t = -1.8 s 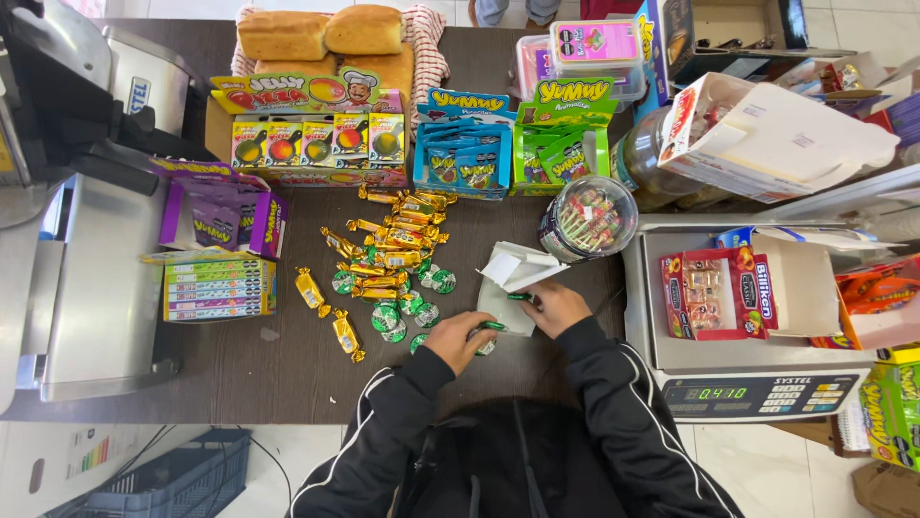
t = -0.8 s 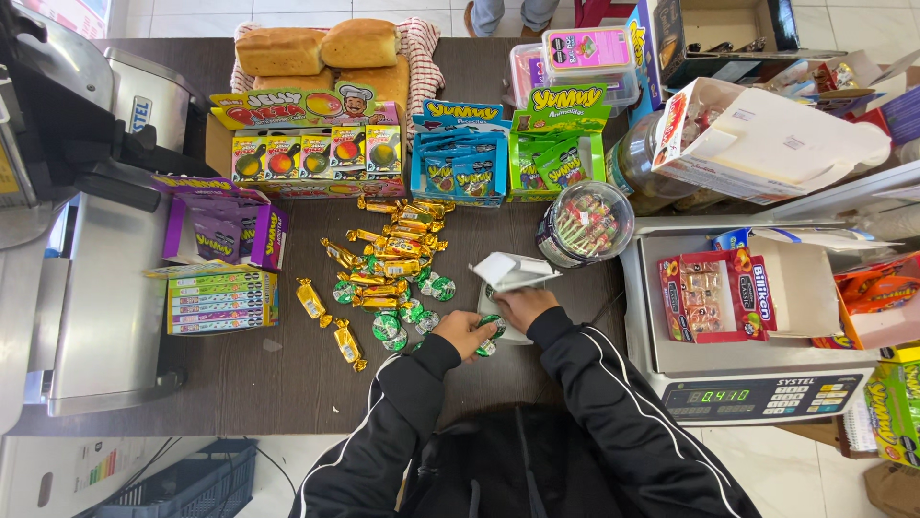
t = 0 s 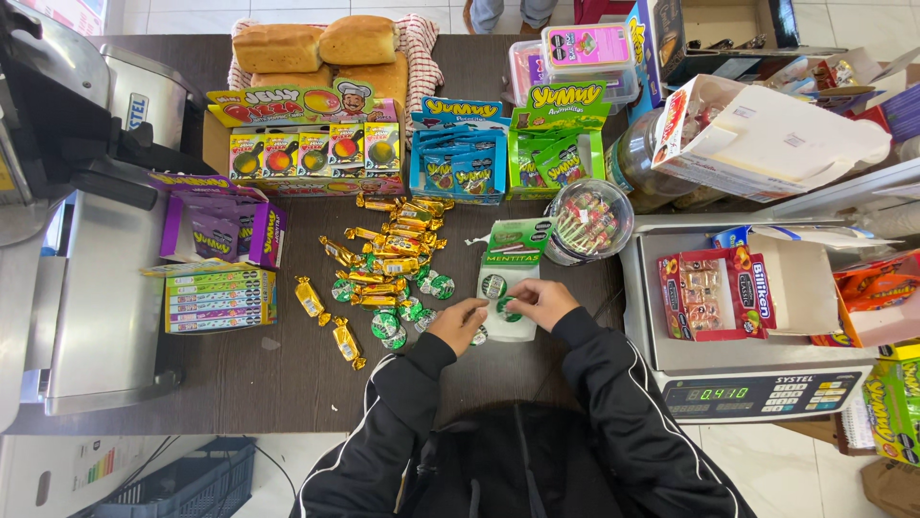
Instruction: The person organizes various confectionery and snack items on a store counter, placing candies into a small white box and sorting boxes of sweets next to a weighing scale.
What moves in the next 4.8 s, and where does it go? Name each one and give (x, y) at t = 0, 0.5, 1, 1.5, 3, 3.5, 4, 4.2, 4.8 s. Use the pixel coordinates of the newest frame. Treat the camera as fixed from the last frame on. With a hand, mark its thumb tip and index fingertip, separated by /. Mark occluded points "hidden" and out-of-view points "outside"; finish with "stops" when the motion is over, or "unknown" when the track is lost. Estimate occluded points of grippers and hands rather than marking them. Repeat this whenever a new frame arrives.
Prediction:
round green foil mint candy: (507, 307) (513, 304) hidden hidden (512, 269) stops
round green foil mint candy: (477, 337) (477, 337) (477, 337) (477, 337) (499, 310) (497, 296) stops
left hand: (482, 307)/(489, 301) (482, 311)/(486, 305) (484, 316)/(484, 308) (485, 317)/(483, 305) (491, 295)/(474, 289) (490, 254)/(476, 241) (486, 249)/(477, 241) (488, 251)/(478, 241) (489, 254)/(474, 230)
right hand: (506, 305)/(509, 293) (521, 307)/(520, 303) (509, 298)/(495, 288) (501, 293)/(499, 273) (499, 313)/(502, 299) (500, 295)/(498, 284) (497, 304)/(494, 297) stops

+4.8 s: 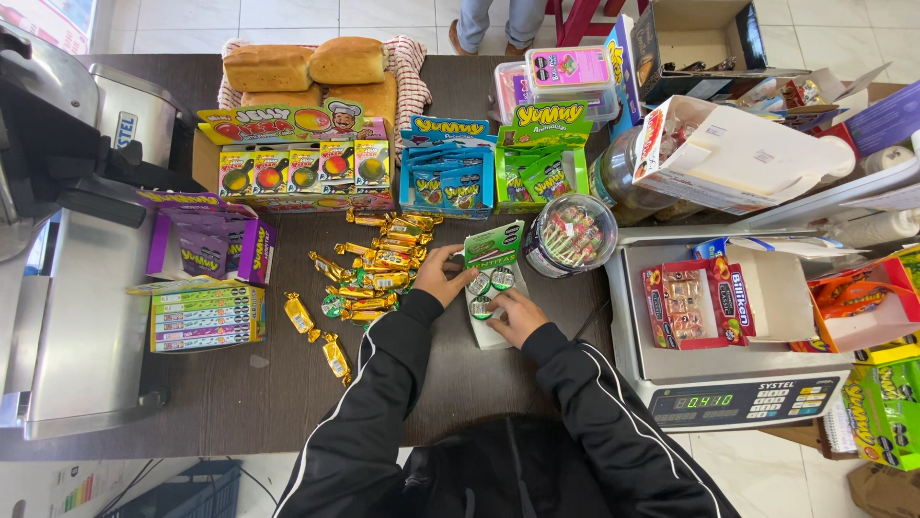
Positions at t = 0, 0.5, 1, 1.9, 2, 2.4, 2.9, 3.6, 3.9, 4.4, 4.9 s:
round green foil mint candy: (428, 302) (428, 302) (428, 302) (438, 308) (443, 315) (516, 299) (506, 306) stops
round green foil mint candy: (416, 335) (416, 335) (416, 335) (427, 333) (425, 335) (447, 343) (467, 347) (498, 325) (489, 331) stops
round green foil mint candy: hidden (415, 370) (415, 370) (415, 370) (415, 370) (415, 370) (415, 370) (422, 369) (424, 369) (435, 366) (509, 322)
left hand: (479, 268)/(463, 245) (474, 274)/(447, 231) (409, 326)/(399, 302) (431, 345)/(419, 324) (430, 346)/(422, 332) (445, 352)/(444, 343) (458, 355)/(462, 350) (436, 365)/(433, 348) (431, 384)/(427, 357) (449, 375)/(433, 352) (489, 355)/(482, 332)
right hand: (488, 321)/(487, 309) (487, 314)/(488, 302) (477, 320)/(479, 308) (439, 312)/(440, 302) (449, 319)/(448, 306) (518, 302)/(516, 289) (508, 304)/(509, 296) (496, 327)/(500, 314) (497, 325)/(494, 318) (516, 335)/(505, 325) (513, 315)/(513, 309)

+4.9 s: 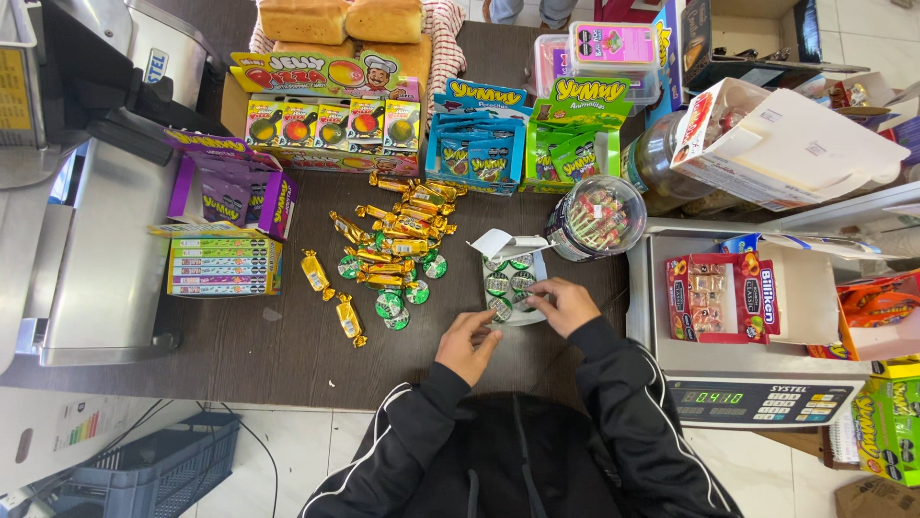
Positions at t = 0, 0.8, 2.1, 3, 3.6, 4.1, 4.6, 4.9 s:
round green foil mint candy: (397, 318) (403, 326) (438, 312) (504, 273) hidden hidden hidden hidden
round green foil mint candy: hidden hidden hidden (462, 315) (484, 317) (495, 309) (493, 309) hidden
round green foil mint candy: (388, 304) (388, 304) (403, 320) (403, 322) (403, 322) (403, 322) (403, 322) (414, 331)
gold-wrapped candy: (382, 279) (382, 279) (381, 307) stops
left hand: (499, 331)/(495, 308) (415, 331)/(408, 320) (440, 316)/(437, 305) (457, 316)/(465, 312) (481, 317)/(486, 313) (498, 323)/(488, 306) (493, 331)/(488, 309) (429, 330)/(419, 318)
right hand: (528, 295)/(527, 289) (522, 294)/(519, 289) (478, 334)/(473, 305) (502, 278)/(512, 268) (499, 317)/(496, 306) (521, 264)/(529, 260) (517, 282)/(515, 277) (508, 294)/(507, 290)

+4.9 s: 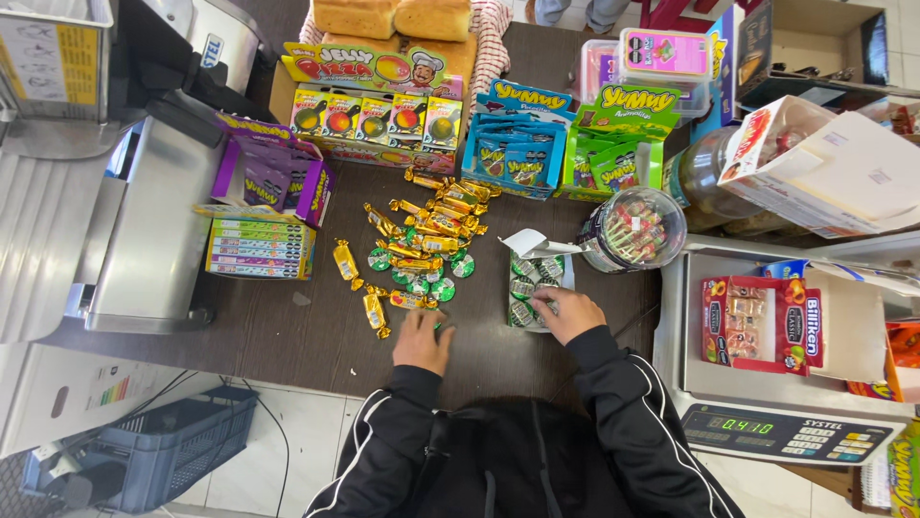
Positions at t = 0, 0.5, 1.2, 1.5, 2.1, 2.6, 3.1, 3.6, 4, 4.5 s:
round green foil mint candy: (437, 329) (438, 317) (539, 298) (544, 294) hidden hidden hidden hidden hidden hidden
round green foil mint candy: (443, 289) (443, 289) (444, 289) (444, 289) (457, 289) (519, 314) (522, 315) (522, 315) (522, 315) hidden
round green foil mint candy: (461, 265) (461, 265) (461, 265) (461, 265) (461, 265) (461, 265) (461, 265) (471, 272) (488, 283) (529, 312)
left hand: (451, 329)/(443, 317) (445, 330)/(432, 311) (465, 300)/(456, 283) (454, 300)/(442, 275) (454, 297)/(449, 288) (508, 315)/(504, 293) (518, 323)/(512, 308) (478, 286)/(467, 261) (485, 288)/(482, 283) (507, 317)/(504, 296)
right hand: (535, 301)/(533, 297) (492, 326)/(491, 323) (530, 294)/(537, 287) (548, 297)/(551, 285) (532, 298)/(531, 290) (537, 289)/(542, 281) (542, 306)/(543, 296) (538, 307)/(537, 301) (543, 303)/(539, 296) (523, 309)/(528, 299)

